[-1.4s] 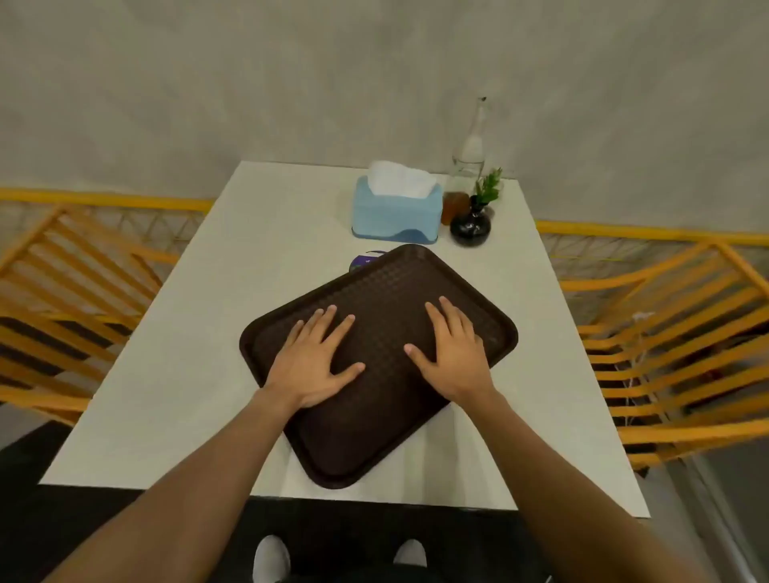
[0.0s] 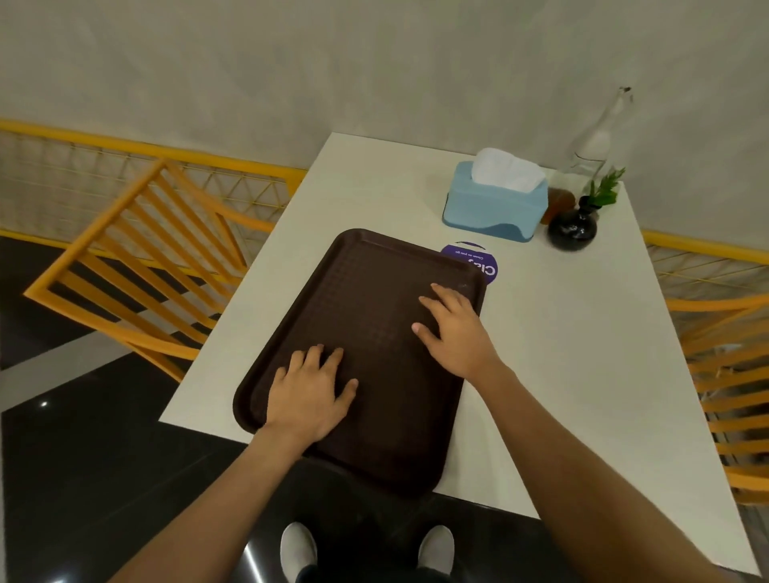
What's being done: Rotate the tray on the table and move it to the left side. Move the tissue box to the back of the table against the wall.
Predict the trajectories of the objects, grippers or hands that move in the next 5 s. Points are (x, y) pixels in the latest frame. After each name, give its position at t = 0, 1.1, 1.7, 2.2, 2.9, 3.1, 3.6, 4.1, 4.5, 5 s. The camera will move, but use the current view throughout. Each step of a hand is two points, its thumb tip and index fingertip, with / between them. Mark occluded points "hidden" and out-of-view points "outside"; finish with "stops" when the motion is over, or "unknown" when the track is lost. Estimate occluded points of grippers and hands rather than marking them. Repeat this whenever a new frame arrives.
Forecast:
dark brown tray: (370, 349) (356, 319) (327, 296) (324, 308) (331, 296) (330, 296) (330, 296) (327, 285) stops
left hand: (355, 375)/(338, 344) (266, 317)/(269, 288) (242, 292)/(244, 268) (239, 303)/(239, 276) (247, 293)/(247, 267) (247, 294)/(247, 267) (247, 294)/(248, 268) (253, 275)/(250, 254) (370, 245)/(370, 221) (475, 218)/(438, 181)
right hand: (417, 322)/(423, 297) (435, 322)/(450, 308) (401, 298)/(418, 278) (388, 315)/(417, 294) (393, 304)/(422, 283) (393, 304)/(422, 284) (399, 304)/(423, 286) (411, 288)/(441, 279) (490, 258)/(502, 251) (536, 213)/(563, 206)

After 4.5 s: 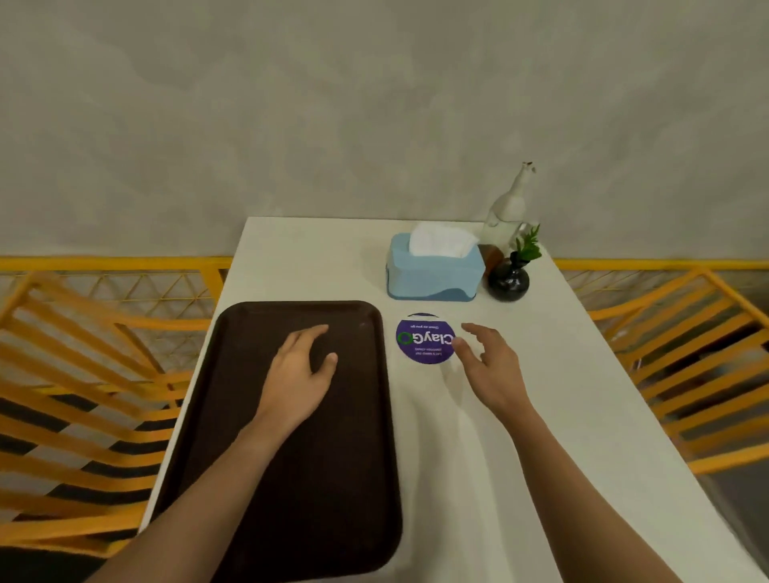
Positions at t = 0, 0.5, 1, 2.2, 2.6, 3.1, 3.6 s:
light blue tissue box: (435, 266) (435, 266) (435, 264) (298, 240) (273, 254) (279, 240) (284, 221)
left hand: (331, 355)/(324, 326) (426, 294)/(380, 262) (426, 290)/(394, 262) (275, 263)/(254, 236) (251, 275)/(231, 249) (255, 267)/(231, 235) (256, 247)/(232, 218)
right hand: (456, 338)/(462, 326) (479, 279)/(498, 266) (458, 291)/(479, 268) (321, 267)/(347, 242) (295, 276)/(320, 258) (301, 263)/(320, 247) (310, 244)/(322, 241)

